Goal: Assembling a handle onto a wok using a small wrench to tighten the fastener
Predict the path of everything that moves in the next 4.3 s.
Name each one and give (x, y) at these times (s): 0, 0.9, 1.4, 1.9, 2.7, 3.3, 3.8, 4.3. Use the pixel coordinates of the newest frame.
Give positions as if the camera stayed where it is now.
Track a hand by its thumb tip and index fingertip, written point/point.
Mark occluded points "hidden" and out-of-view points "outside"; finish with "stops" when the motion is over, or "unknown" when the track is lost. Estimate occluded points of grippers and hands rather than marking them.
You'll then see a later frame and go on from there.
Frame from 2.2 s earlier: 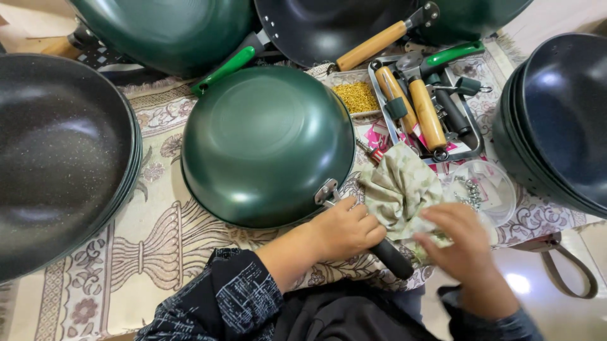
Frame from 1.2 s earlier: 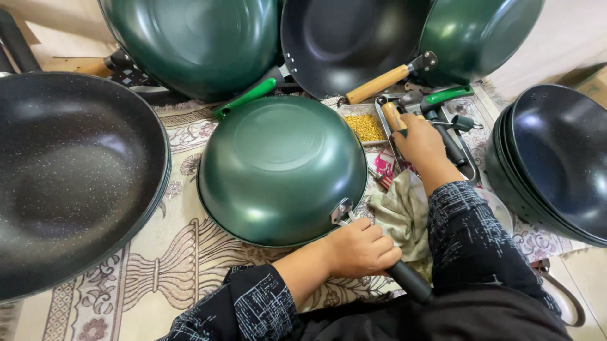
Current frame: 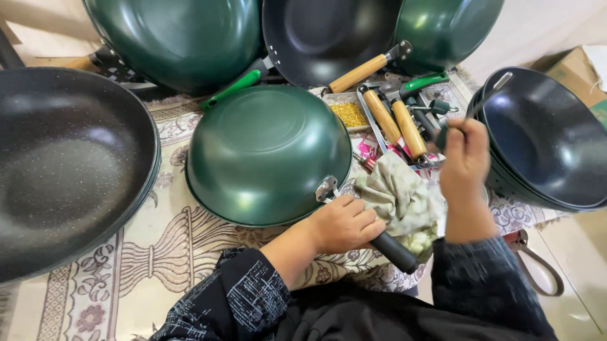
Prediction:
long eye bolt with green end cap: (453, 129) (456, 304) (420, 276) (420, 274) (424, 275) (421, 276) (439, 273) (433, 286)
left hand: (382, 245)/(378, 223) (382, 241)/(373, 229) (384, 241)/(372, 229) (384, 237)/(373, 228) (384, 238)/(374, 228) (394, 267)/(414, 255) (424, 251)/(418, 251) (417, 255)/(411, 258)
right hand: (448, 131)/(443, 124) (449, 308)/(447, 296) (405, 275)/(415, 259) (399, 277)/(417, 252) (417, 289)/(432, 263) (419, 286)/(425, 267) (425, 278)/(434, 258) (434, 314)/(454, 307)

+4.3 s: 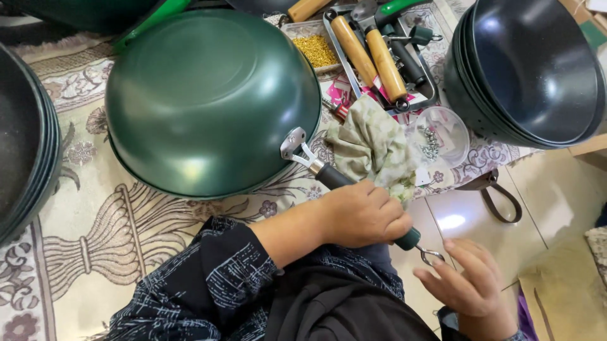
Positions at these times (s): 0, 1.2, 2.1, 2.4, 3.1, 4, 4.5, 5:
green wok with black handle: (213, 104) (224, 107) (238, 91) (239, 86) (207, 120) (194, 125) stops
long eye bolt with green end cap: (415, 245) (411, 249) (463, 177) (467, 158) (455, 141) (452, 139) (460, 138) (453, 142)
left hand: (399, 217)/(393, 220) (400, 228)/(399, 223) (435, 182)/(443, 157) (452, 166)/(455, 138) (443, 151)/(432, 131) (415, 154)/(423, 124) (437, 150)/(434, 123) (433, 155)/(431, 127)
right hand: (416, 270)/(437, 264) (427, 268)/(427, 257) (479, 191)/(486, 180) (485, 161)/(484, 149) (472, 129)/(468, 138) (444, 152)/(478, 117) (474, 151)/(493, 114) (484, 148)/(486, 137)

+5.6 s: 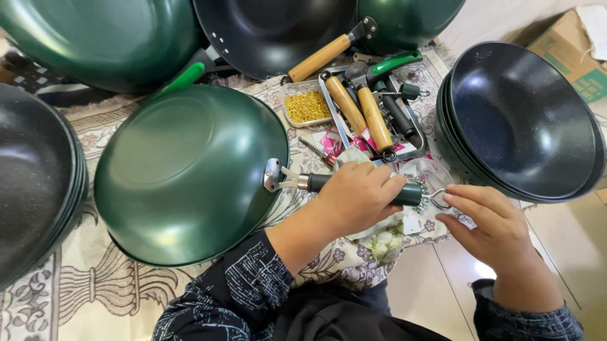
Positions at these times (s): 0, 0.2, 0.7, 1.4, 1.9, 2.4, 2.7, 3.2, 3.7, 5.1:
long eye bolt with green end cap: (419, 195) (419, 196) (418, 198) (419, 200) (420, 202) (418, 201) (413, 198) (410, 184) (409, 178) (402, 177)
left hand: (399, 206)/(395, 183) (400, 207)/(395, 183) (401, 208)/(399, 183) (401, 212)/(397, 185) (403, 212)/(398, 187) (403, 210)/(393, 190) (398, 209)/(391, 187) (397, 199)/(390, 176) (395, 191)/(387, 170) (388, 189)/(380, 169)
right hand: (438, 217)/(446, 198) (445, 208)/(446, 194) (436, 220)/(438, 194) (433, 224)/(439, 198) (444, 214)/(440, 195) (433, 197)/(426, 193) (424, 215)/(426, 199) (429, 179)/(429, 168) (425, 185)/(425, 176) (405, 191)/(416, 164)

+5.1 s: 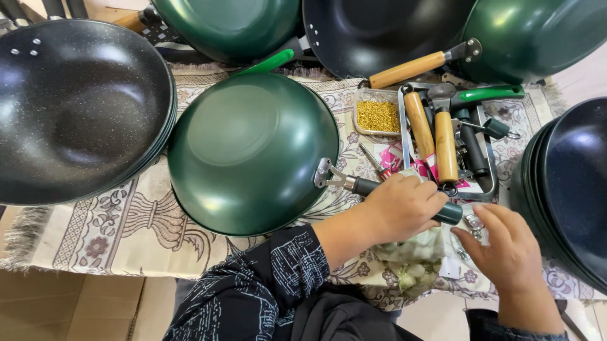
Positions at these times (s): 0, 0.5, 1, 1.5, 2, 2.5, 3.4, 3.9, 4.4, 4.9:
long eye bolt with green end cap: (457, 216) (457, 216) (453, 218) (452, 215) (453, 214) (452, 213) (452, 210) (455, 204) (458, 214) (451, 213)
left hand: (438, 224)/(436, 201) (436, 223)/(435, 201) (434, 226)/(432, 202) (434, 225)/(434, 198) (433, 223)/(432, 199) (434, 225)/(431, 199) (408, 209)/(389, 185) (413, 204)/(394, 183) (444, 231)/(446, 195) (432, 220)/(428, 198)
right hand: (455, 231)/(478, 208) (464, 229)/(475, 213) (470, 225)/(467, 226) (458, 232)/(474, 211) (463, 230)/(469, 209) (468, 222)/(460, 215) (471, 204)/(462, 220) (467, 195)/(464, 211) (468, 202)/(472, 224) (475, 208)/(466, 199)

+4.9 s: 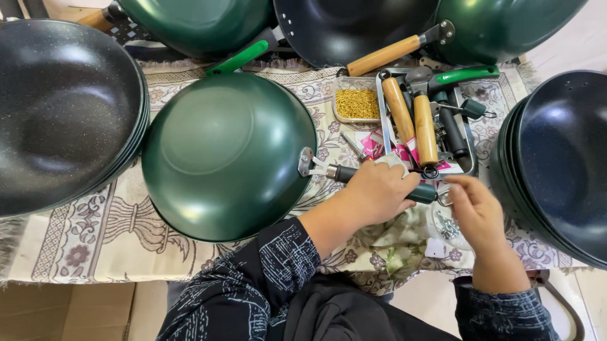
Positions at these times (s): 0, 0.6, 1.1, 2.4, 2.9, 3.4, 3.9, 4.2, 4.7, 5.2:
long eye bolt with green end cap: (432, 195) (435, 199) (436, 197) (438, 193) (435, 195) (437, 189) (436, 176) (437, 178) (441, 185) (441, 190)
left hand: (413, 203)/(408, 181) (414, 207)/(408, 185) (415, 206)/(410, 182) (416, 202)/(410, 180) (411, 201)/(405, 176) (390, 186)/(368, 164) (391, 180)/(370, 160) (411, 196)/(402, 161) (420, 202)/(405, 172) (417, 199)/(426, 166)
right hand: (454, 188)/(446, 180) (443, 209)/(446, 197) (438, 211)/(454, 188) (451, 205)/(452, 189) (448, 202)/(444, 193) (453, 195)/(447, 190) (451, 166)/(454, 188) (453, 169)/(456, 190) (455, 173)/(454, 193) (441, 207)/(449, 183)

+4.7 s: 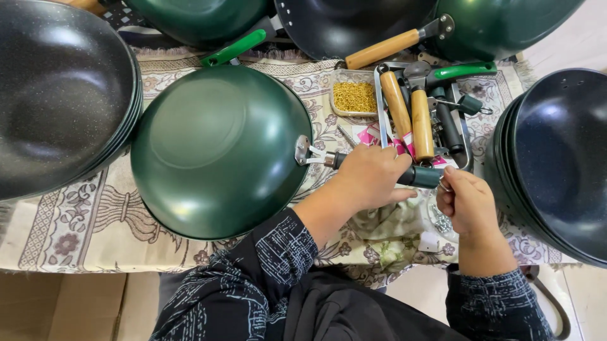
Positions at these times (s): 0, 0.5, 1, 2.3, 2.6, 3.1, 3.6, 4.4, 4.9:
left hand: (413, 196)/(399, 166) (411, 192)/(420, 159) (408, 194)/(410, 160) (410, 194)/(408, 166) (410, 194)/(410, 165) (410, 195)/(409, 167) (411, 194)/(409, 166) (410, 194)/(409, 167) (409, 196)/(406, 170)
right hand: (448, 167)/(447, 187) (433, 201)/(442, 176) (431, 193)/(434, 169) (444, 179)/(441, 197) (451, 188)/(453, 178) (451, 179)/(447, 197) (448, 193)/(454, 178) (438, 194)/(451, 181) (447, 187)/(444, 199)

